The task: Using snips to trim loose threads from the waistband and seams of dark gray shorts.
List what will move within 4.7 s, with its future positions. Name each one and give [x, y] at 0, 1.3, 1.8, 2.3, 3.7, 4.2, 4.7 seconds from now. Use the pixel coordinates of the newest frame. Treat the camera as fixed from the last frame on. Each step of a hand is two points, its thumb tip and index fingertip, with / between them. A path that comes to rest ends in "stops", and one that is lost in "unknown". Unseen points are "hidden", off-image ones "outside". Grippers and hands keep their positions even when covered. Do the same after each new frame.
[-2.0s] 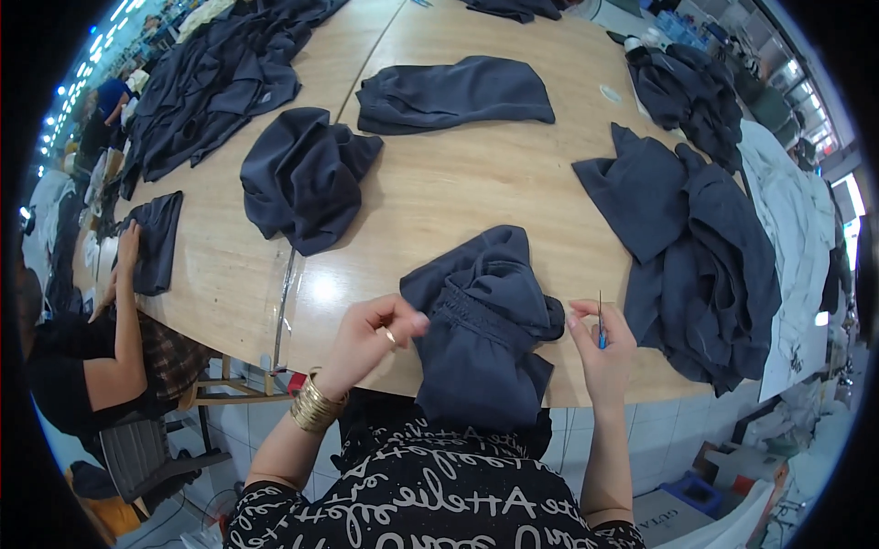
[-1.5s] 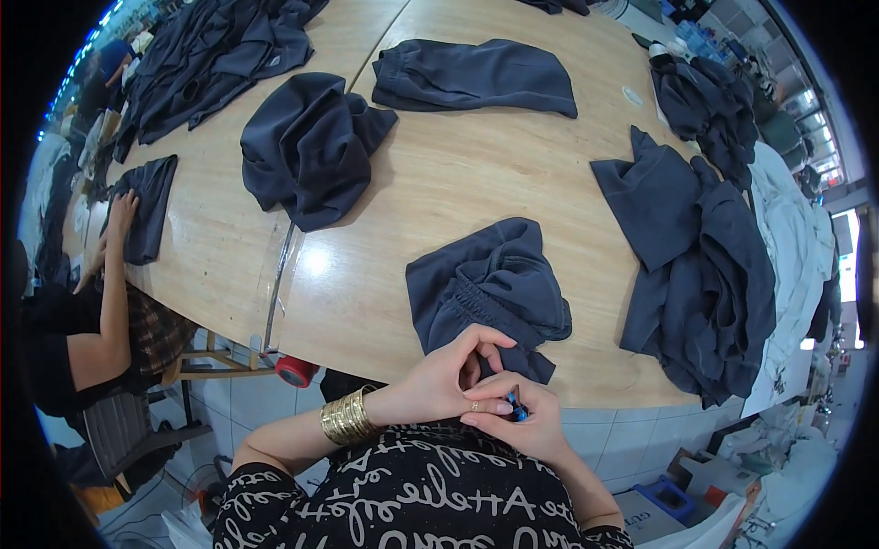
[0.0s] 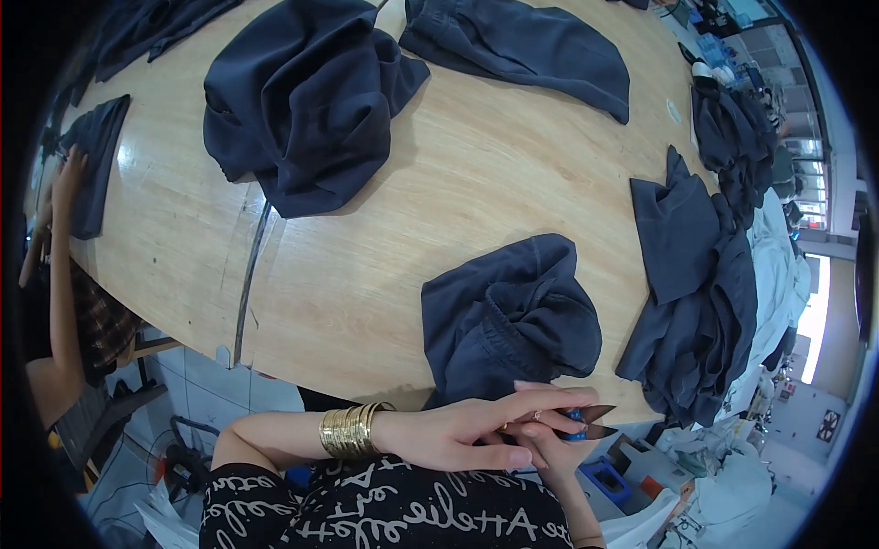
dark gray shorts: [508, 318] [530, 355] [560, 342] [556, 332] [554, 323] stops
blue thread snips: [582, 423] [635, 342] [570, 434] [605, 421] [581, 412] [593, 408] [616, 426]
left hand: [525, 463]/[575, 390] [528, 306]/[513, 298] [557, 350]/[567, 330] [542, 403]/[556, 387] [546, 406]/[559, 394] [547, 405]/[561, 395] [541, 403]/[555, 391]
right hand: [519, 420]/[549, 393] [622, 328]/[628, 318] [540, 412]/[551, 404] [567, 406]/[583, 397] [566, 417]/[586, 407] [573, 412]/[592, 399] [585, 405]/[603, 400]

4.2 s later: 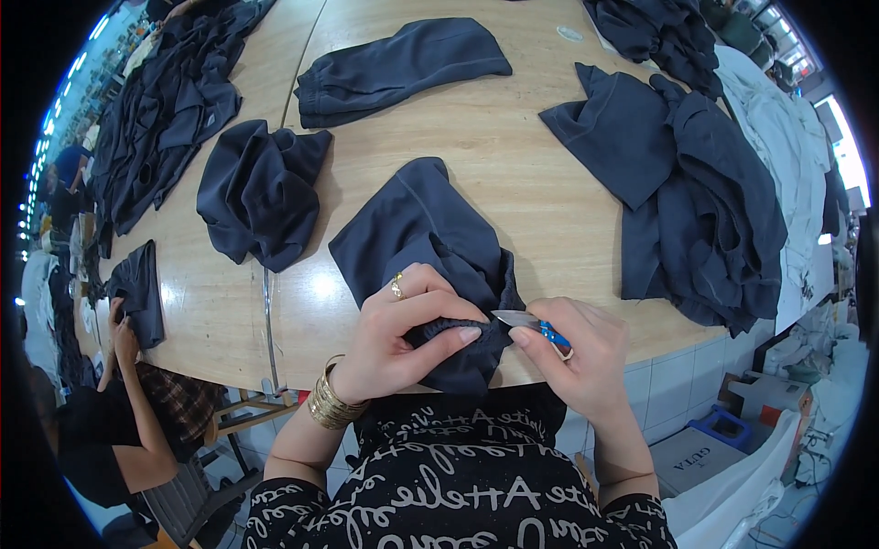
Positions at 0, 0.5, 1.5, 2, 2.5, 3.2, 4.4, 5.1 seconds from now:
dark gray shorts: [426, 254] [426, 254] [518, 253] [531, 295] [511, 276] [531, 256] [504, 312] [533, 291]
blue thread snips: [536, 327] [559, 336] [760, 247] [721, 276] [698, 351] [716, 285] [693, 244] hidden
left hand: [471, 333]/[477, 318] [475, 336]/[475, 318] [394, 218]/[431, 204] [548, 271]/[556, 260] [544, 260]/[558, 261] [436, 246]/[462, 202] [432, 397]/[481, 362] [333, 373]/[357, 326]
right hand: [510, 335]/[531, 317] [508, 322]/[517, 308] [676, 211]/[667, 215] [631, 229]/[626, 227] [596, 275]/[609, 268] [633, 255]/[634, 255] [621, 235]/[588, 233] [694, 289]/[719, 272]

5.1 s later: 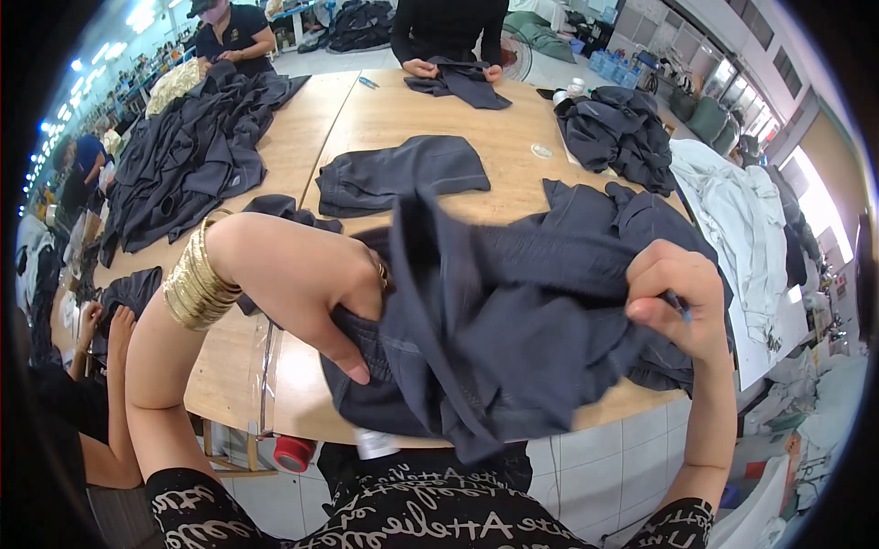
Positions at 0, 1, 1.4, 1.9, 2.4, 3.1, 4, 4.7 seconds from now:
dark gray shorts: [488, 329] [482, 273] [491, 264] [452, 336] [451, 338] [434, 324] [465, 322] [518, 327]
blue thread snips: [679, 305] [650, 290] [614, 311] [563, 341] [568, 332] stops
left hand: [346, 383]/[363, 358] [335, 260]/[341, 252] [347, 249]/[360, 242] [398, 354]/[398, 340] [401, 344]/[390, 322] [448, 330]/[449, 311] [418, 271]/[450, 233] [479, 241]/[485, 206]
right hand: [606, 328]/[620, 311] [617, 283]/[640, 269] [583, 304]/[613, 284] [553, 341]/[545, 330] [525, 327]/[526, 313] [447, 383]/[449, 348] [539, 272]/[520, 232] [477, 227]/[503, 237]

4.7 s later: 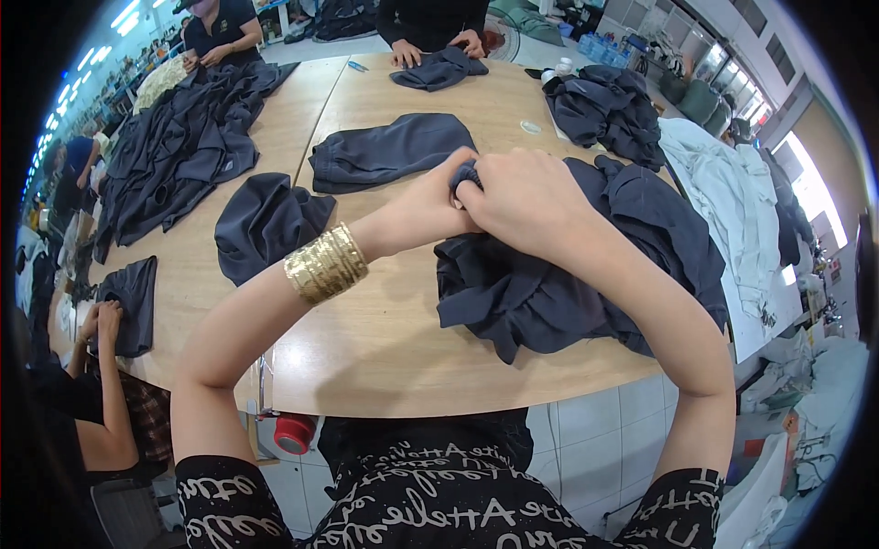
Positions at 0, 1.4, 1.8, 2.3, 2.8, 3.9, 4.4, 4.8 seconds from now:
dark gray shorts: [515, 288] [480, 33] [439, 172] [506, 107] [468, 179] [416, 269] [417, 295] [418, 303]
left hand: [473, 202]/[479, 169] outside [350, 19]/[360, 32] [342, 12]/[346, 18] [357, 66]/[367, 66] [352, 334]/[359, 311] [386, 376]/[383, 344] [397, 219]/[388, 213]
right hand: [471, 186]/[497, 197] [620, 28]/[598, 4] [598, 58]/[577, 45] [615, 61]/[595, 50] [604, 102]/[588, 95] [500, 320]/[498, 288] [455, 378]/[455, 338] [452, 248]/[449, 232]

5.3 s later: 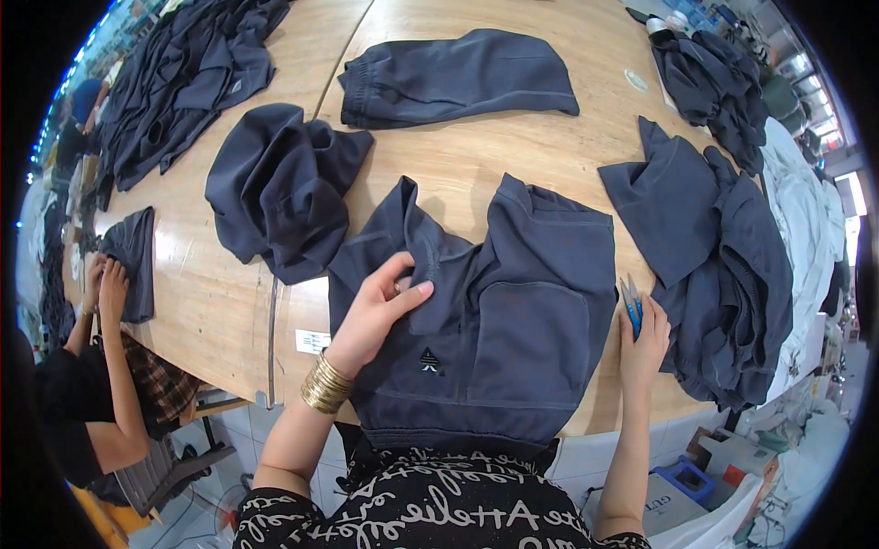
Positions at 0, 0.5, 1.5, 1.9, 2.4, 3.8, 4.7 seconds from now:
dark gray shorts: [474, 323] [472, 347] [474, 342] [478, 337] [478, 338] [468, 340] [473, 329]
blue thread snips: [632, 306] [635, 317] [542, 373] [568, 313] [529, 333] [513, 258] [509, 260]
left hand: [427, 279]/[432, 267] [461, 329]/[470, 308] [479, 379]/[474, 364] [453, 401]/[462, 400] [503, 264]/[479, 240] [485, 245]/[487, 253] [485, 246]/[486, 252]
right hand: [634, 312]/[642, 300] [639, 305]/[632, 295] [510, 384]/[503, 364] [550, 307]/[554, 294] [515, 327]/[514, 317] [514, 271]/[538, 265] [509, 275]/[532, 266]

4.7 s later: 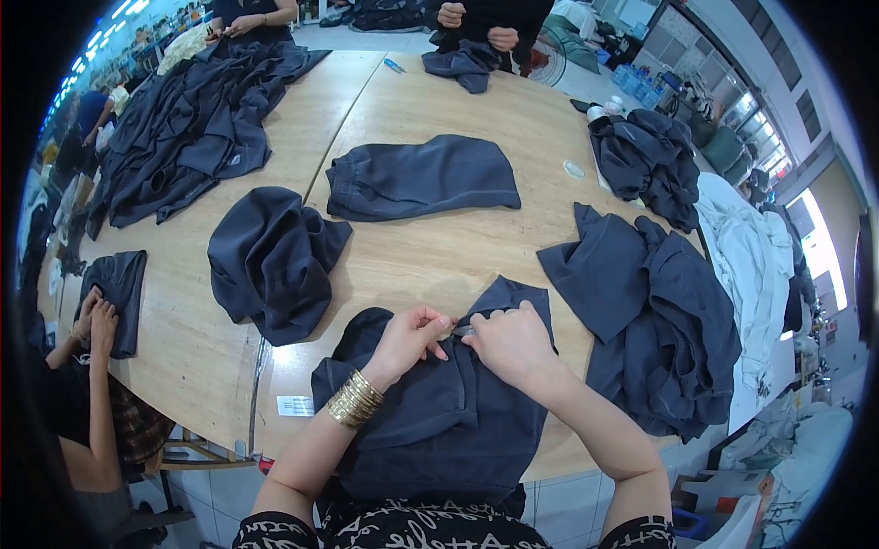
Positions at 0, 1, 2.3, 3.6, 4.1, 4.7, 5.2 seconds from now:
dark gray shorts: [437, 391] [434, 401] [437, 411] [441, 419] [438, 425] stops
blue thread snips: [466, 331] [472, 322] [496, 383] [487, 372] [506, 380] [485, 396] [486, 394]
left hand: [446, 319]/[446, 325] [450, 323]/[447, 327] [441, 380]/[443, 369] [431, 390]/[440, 374] [451, 396]/[458, 388] stops
right hand: [466, 341]/[485, 333] [477, 328]/[497, 323] [460, 382]/[465, 370] [460, 383]/[469, 377] [481, 391]/[497, 373] [467, 408]/[492, 389] [473, 403]/[496, 388]

